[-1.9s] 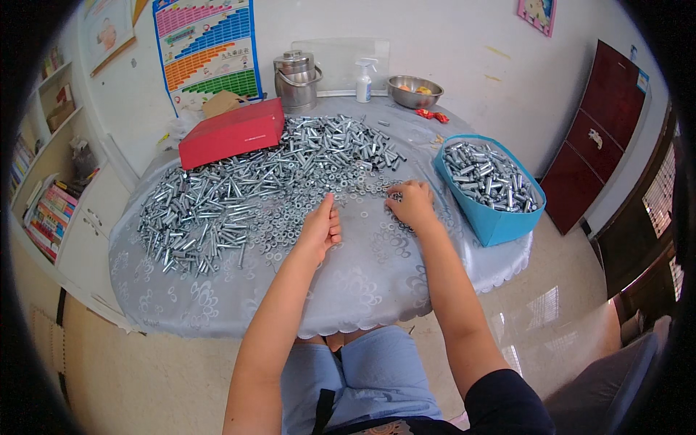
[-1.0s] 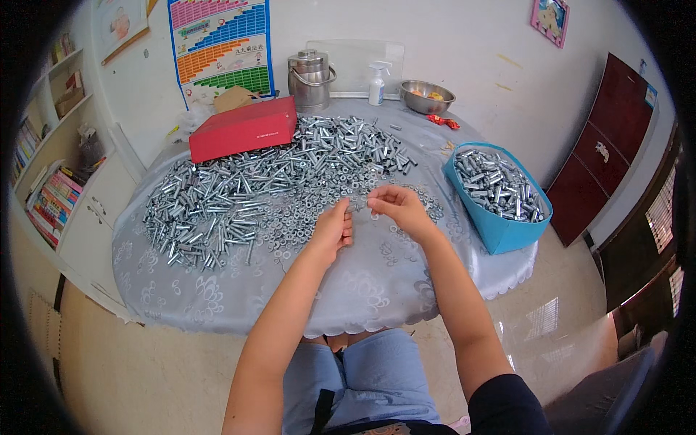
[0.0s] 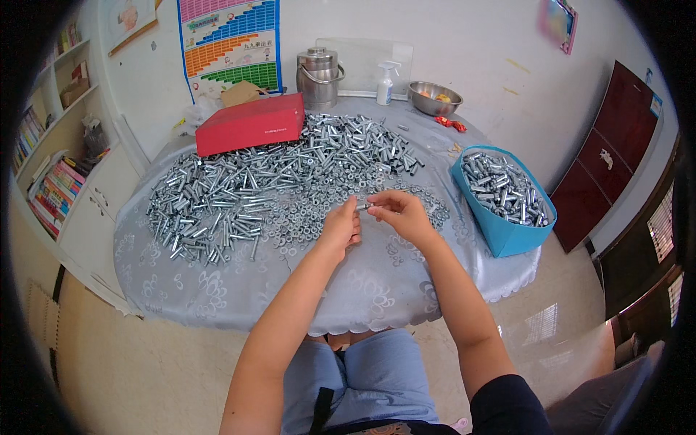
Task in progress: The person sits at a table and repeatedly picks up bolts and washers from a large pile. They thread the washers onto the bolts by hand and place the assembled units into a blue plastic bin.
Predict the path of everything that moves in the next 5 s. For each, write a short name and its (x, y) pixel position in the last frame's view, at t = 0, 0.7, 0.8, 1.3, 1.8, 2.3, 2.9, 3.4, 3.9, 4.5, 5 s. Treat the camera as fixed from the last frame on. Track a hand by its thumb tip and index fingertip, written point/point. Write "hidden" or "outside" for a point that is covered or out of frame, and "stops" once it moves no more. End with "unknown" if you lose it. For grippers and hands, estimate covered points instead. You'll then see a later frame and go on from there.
right hand: (372, 211)/(371, 203) (375, 200)/(371, 207) (375, 197)/(371, 209) (371, 212)/(374, 222) (370, 216)/(368, 209) (373, 216)/(373, 211) (369, 217)/(372, 215) (370, 221)/(372, 218) (369, 224)/(373, 224) (369, 219)/(375, 220) (370, 212)/(372, 213)

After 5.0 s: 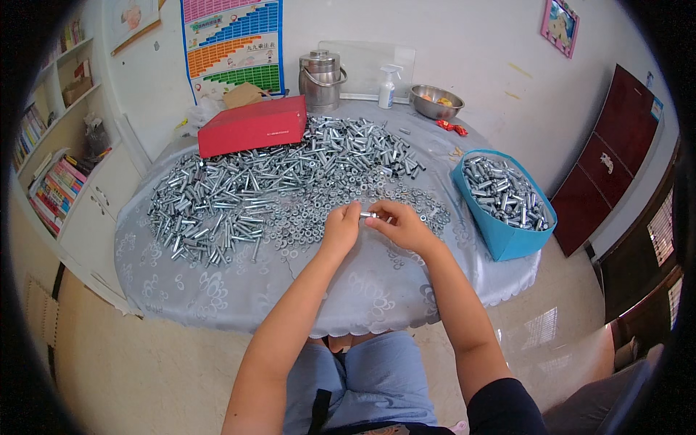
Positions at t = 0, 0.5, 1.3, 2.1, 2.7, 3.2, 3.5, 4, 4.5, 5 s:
steel bolt: hidden hidden hidden hidden hidden hidden hidden (196, 221) (350, 203) (347, 212)
left hand: (356, 202)/(359, 220) (362, 201)/(361, 215) (349, 189)/(357, 211) (355, 208)/(346, 214) (267, 255)/(256, 250) (220, 219)/(222, 225) (195, 233)/(196, 229) (204, 229)/(202, 220) (367, 201)/(363, 192) (346, 207)/(347, 200)
right hand: (372, 215)/(373, 216) (378, 204)/(390, 226) (485, 168)/(468, 159) (415, 182)/(415, 189) (396, 187)/(396, 193) (395, 189)/(395, 194) (394, 190)/(393, 196) (388, 193)/(387, 196) (377, 205)/(369, 197) (386, 195)/(379, 195)

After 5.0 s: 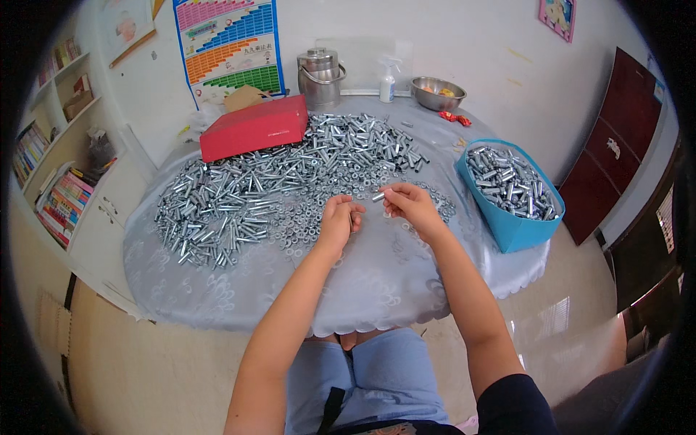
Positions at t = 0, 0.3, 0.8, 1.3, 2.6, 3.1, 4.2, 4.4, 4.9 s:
steel bolt: (350, 210) (358, 201) (371, 213) (371, 201) (357, 218) (360, 220) (366, 222) stops
steel sleeve tube: (378, 197) (384, 191) (383, 201) (377, 196) (356, 220) (359, 223) (365, 223) stops
left hand: (349, 205)/(350, 197) (362, 204)/(362, 196) (374, 211)/(375, 209) (366, 207)/(369, 203) (360, 201)/(363, 211) (364, 208)/(367, 216) (369, 205)/(373, 225) stops
right hand: (388, 191)/(381, 191) (393, 185)/(388, 186) (389, 188)/(384, 188) (386, 190)/(381, 189) (388, 218)/(389, 211) (377, 209)/(378, 208) (373, 212)/(373, 218) (373, 209)/(374, 215) (376, 207)/(376, 214)

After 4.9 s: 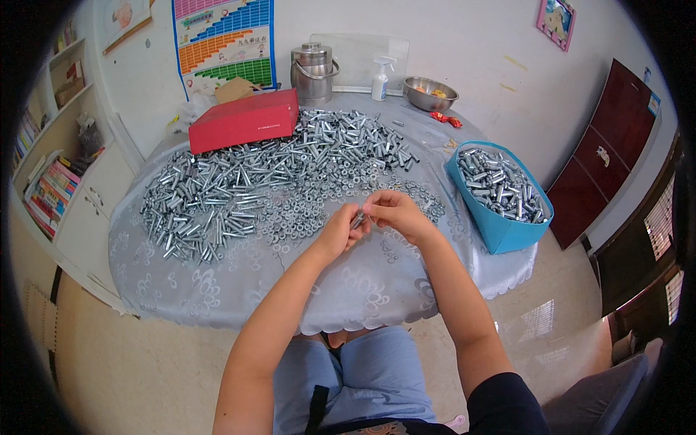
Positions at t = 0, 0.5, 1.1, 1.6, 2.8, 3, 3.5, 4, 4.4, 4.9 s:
small steel lock washer: hidden hidden hidden hidden hidden hidden (397, 193) (363, 209) stops
left hand: (355, 203)/(363, 227) (349, 201)/(357, 210) (348, 206)/(354, 217) (351, 208)/(357, 218) stops
right hand: (366, 204)/(366, 211) (397, 182)/(397, 184) (399, 209)/(401, 204) (385, 200)/(386, 197) (396, 197)/(397, 193) (384, 199)/(382, 195) (399, 196)/(399, 190) (370, 211)/(365, 207) stops

